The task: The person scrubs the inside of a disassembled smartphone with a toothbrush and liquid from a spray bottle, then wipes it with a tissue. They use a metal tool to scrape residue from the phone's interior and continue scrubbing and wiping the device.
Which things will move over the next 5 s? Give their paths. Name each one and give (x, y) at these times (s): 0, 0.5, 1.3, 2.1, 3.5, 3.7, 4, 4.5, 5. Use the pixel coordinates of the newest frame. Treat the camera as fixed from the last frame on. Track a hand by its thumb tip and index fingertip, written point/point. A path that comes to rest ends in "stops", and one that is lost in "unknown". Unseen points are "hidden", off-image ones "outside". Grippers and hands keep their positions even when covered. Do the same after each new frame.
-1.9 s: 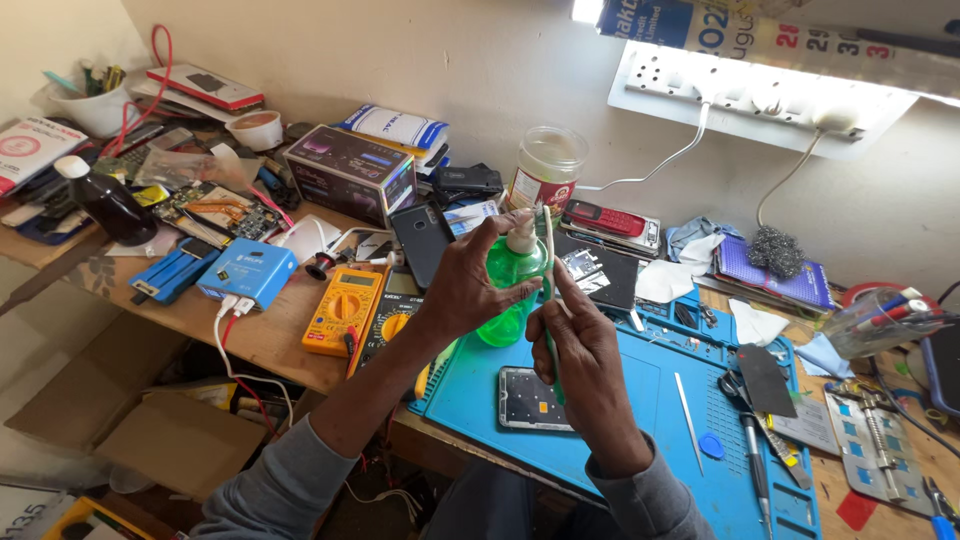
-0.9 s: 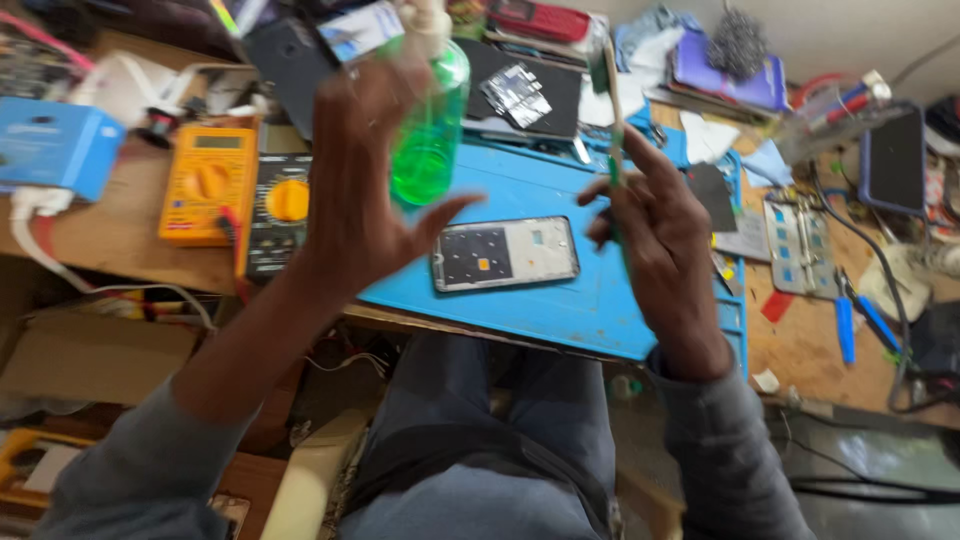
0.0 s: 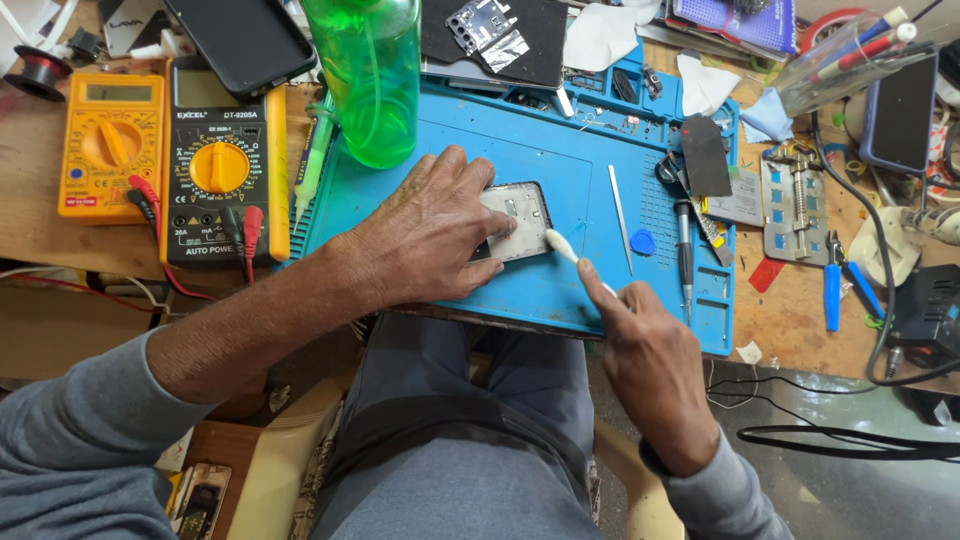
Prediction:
green and white toothbrush: (597, 280) (593, 271) (578, 281) (566, 267) (552, 219) (545, 225) (527, 217) (549, 228) (524, 228)
left hand: (499, 270)/(503, 233) (500, 273)/(504, 237) (494, 276)/(485, 243) (492, 273)/(495, 241) (490, 281)/(493, 253) (488, 279)/(493, 247) (486, 278)/(501, 241) stops
right hand: (621, 304)/(593, 258) (609, 309)/(577, 251) (591, 302)/(560, 251) (585, 292)/(555, 241) (580, 287)/(554, 236) (562, 272)/(542, 226) (561, 264)/(539, 216) (575, 286)/(551, 235) (557, 272)/(533, 226)

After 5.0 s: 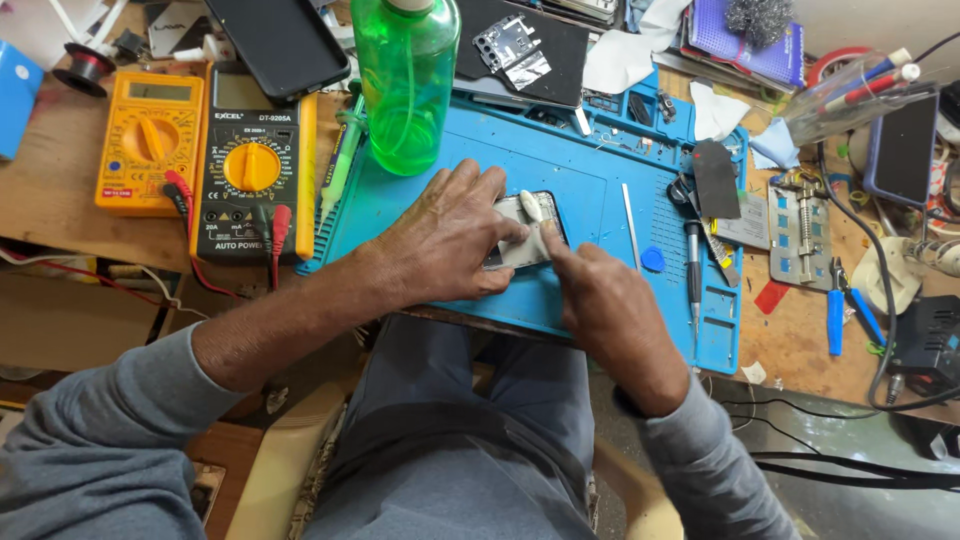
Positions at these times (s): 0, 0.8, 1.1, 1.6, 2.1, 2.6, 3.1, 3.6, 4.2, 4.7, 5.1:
green and white toothbrush: (543, 228) (561, 214) (538, 219) (530, 218) (569, 217) (570, 239) (580, 252) (580, 272) (576, 259) (575, 273) (579, 279)
left hand: (505, 277)/(519, 240) (506, 275)/(517, 238) (505, 275)/(521, 235) (504, 275)/(520, 236) (502, 278)/(520, 238) (507, 273)/(521, 232) (509, 275)/(498, 249) (509, 272)/(503, 238) stops
right hand: (573, 272)/(552, 226) (572, 262)/(550, 217) (563, 260)/(541, 216) (571, 265)/(548, 224) (594, 284)/(572, 224) (603, 290)/(575, 236) (597, 308)/(581, 263) (595, 317)/(576, 270) (598, 320)/(574, 270) (589, 322)/(573, 271) (595, 340)/(580, 287)

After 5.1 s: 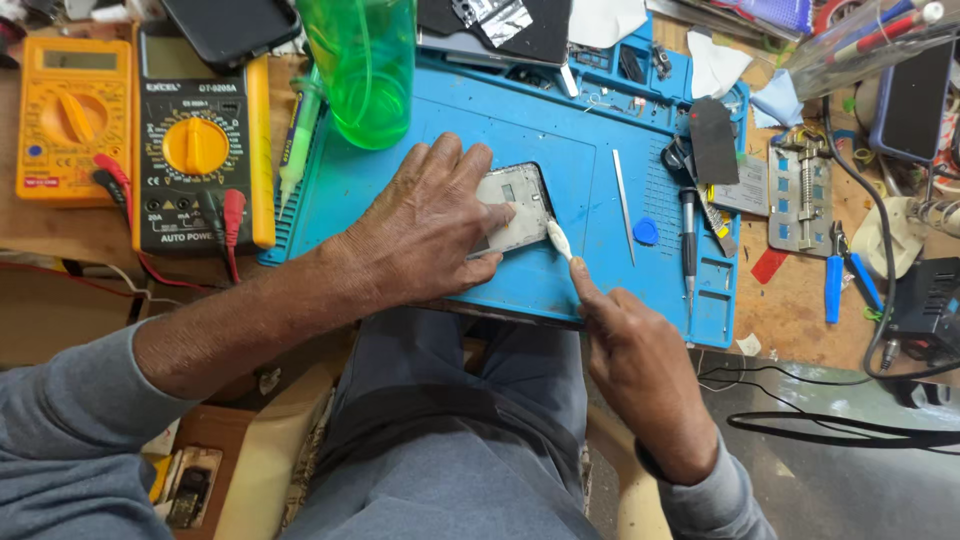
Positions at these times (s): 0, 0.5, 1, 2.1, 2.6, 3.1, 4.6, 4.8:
green and white toothbrush: (571, 260) (568, 258) (561, 220) (559, 221) (562, 203) (549, 200) (575, 180) (576, 175)
disassembled smartphone frame: (494, 212) (490, 215) (498, 210) (499, 216) (499, 203) (485, 204) (474, 206) (469, 210)
left hand: (494, 260)/(495, 219) (494, 259)/(497, 218) (495, 261)/(494, 225) (497, 262)/(493, 228) (494, 259)/(495, 229) (479, 252)/(506, 213) stops
right hand: (588, 323)/(573, 268) (591, 314)/(572, 252) (583, 289)/(560, 228) (584, 282)/(564, 220) (579, 262)/(558, 210) (591, 239)/(556, 196) (610, 192)/(541, 170) (622, 187)/(548, 167)

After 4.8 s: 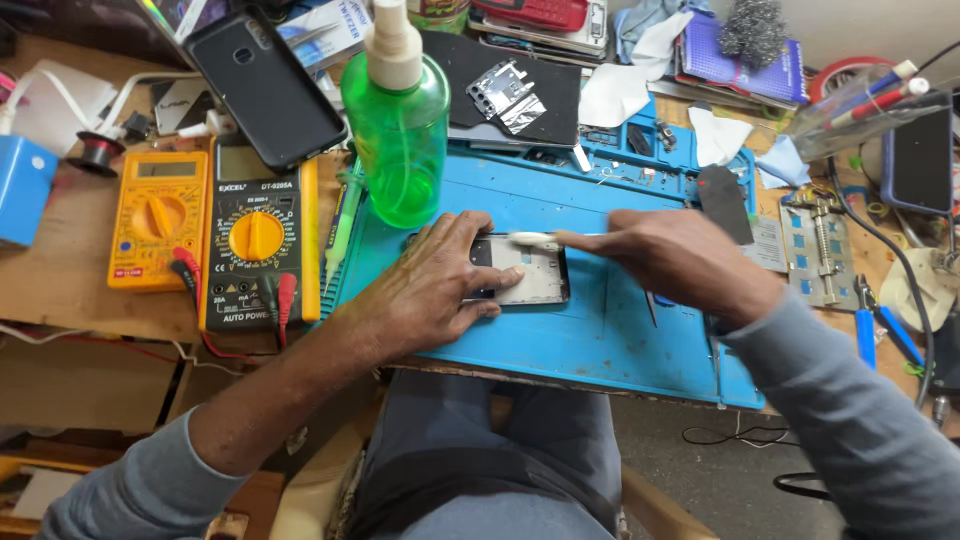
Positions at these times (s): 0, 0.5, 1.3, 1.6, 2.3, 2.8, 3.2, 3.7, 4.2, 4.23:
green and white toothbrush: (588, 237) (596, 238) (589, 234) (601, 232) (635, 211) (677, 256) stops
disassembled smartphone frame: (492, 270) (490, 266) (503, 257) (499, 259) (503, 267) (547, 286) (538, 279) (509, 275) (501, 267) (501, 268)
left hand: (497, 313)/(523, 271) (491, 315)/(515, 274) (496, 309)/(523, 271) (493, 310)/(519, 270) (498, 310)/(523, 274) (538, 328)/(563, 253) (536, 318)/(556, 244) (508, 308)/(525, 238) (506, 307)/(520, 229) (506, 309)/(520, 229)
right hand: (631, 244)/(562, 228) (630, 244)/(557, 226) (621, 249)/(567, 226) (625, 247)/(567, 227) (655, 240)/(618, 202) (848, 191)/(850, 174) (823, 188)/(840, 173) (632, 131)/(633, 121) (617, 118)/(623, 109) (618, 115)/(624, 106)

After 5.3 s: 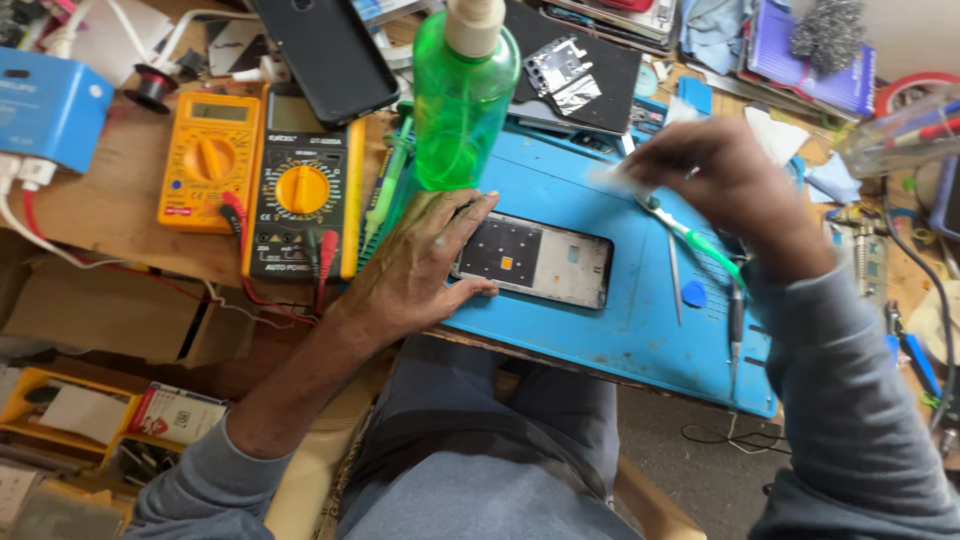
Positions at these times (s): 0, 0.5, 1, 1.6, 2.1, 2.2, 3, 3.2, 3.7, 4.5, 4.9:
small crumpled white tissue: (615, 179) (537, 220) (519, 225) (572, 240) (596, 243) (579, 239) (514, 228) (581, 236) (640, 266) (619, 281) (616, 269)
left hand: (491, 296)/(490, 191) (496, 293)/(481, 186) (492, 295)/(480, 191) (490, 290)/(482, 197) (490, 290)/(478, 197) (490, 289)/(480, 196) (493, 290)/(484, 199) (493, 289)/(480, 197) (533, 316)/(553, 224) (555, 310)/(572, 261) (555, 312)/(571, 263)
right hand: (637, 175)/(630, 163) (536, 224)/(550, 216) (509, 222)/(509, 211) (587, 230)/(585, 223) (614, 233)/(615, 228) (587, 224)/(587, 219) (538, 216)/(536, 210) (595, 223)/(594, 224) (670, 270)/(666, 257) (617, 280)/(634, 290) (616, 262)/(635, 275)

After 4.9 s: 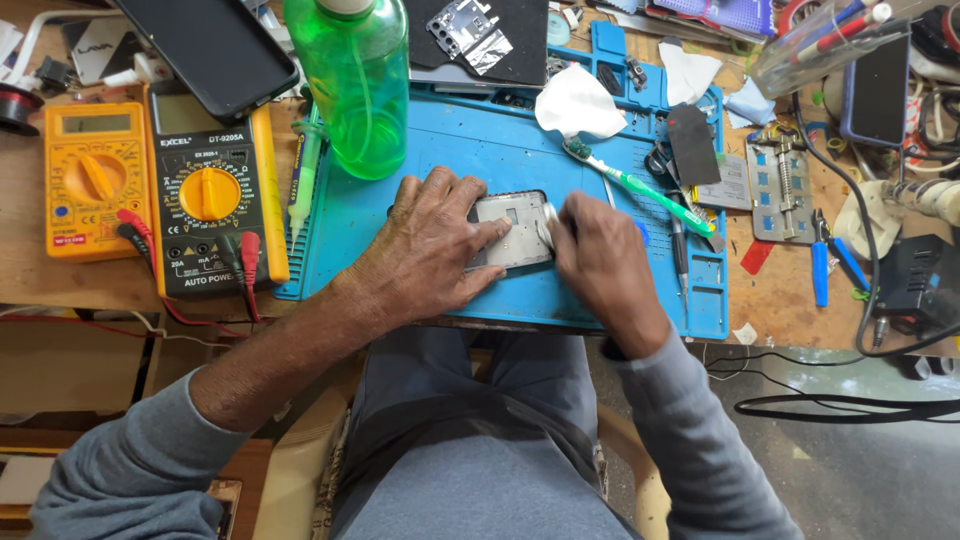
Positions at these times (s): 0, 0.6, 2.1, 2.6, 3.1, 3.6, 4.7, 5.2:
disassembled smartphone frame: (480, 233) (478, 229) (500, 230) (482, 229) (482, 229) (480, 232) (468, 229) (466, 229)
thin metal scraping tool: (609, 195) (609, 195) hidden (630, 248) (698, 309) (624, 252) (599, 242) (568, 220)
small crumpled white tissue: (550, 225) (554, 241) (583, 33) stops
left hand: (498, 279)/(505, 227) (499, 275)/(503, 226) (517, 277)/(523, 207) (544, 315)/(551, 258) (558, 319)/(555, 309) (515, 271)/(525, 222) (511, 264)/(505, 235) (505, 264)/(500, 236)
right hand: (551, 219)/(571, 228) (555, 237)/(575, 240) (624, 224)/(617, 207) (623, 260)/(615, 200) (650, 299)/(650, 294) (589, 245)/(590, 239) (566, 228)/(575, 228) (562, 219)/(569, 216)

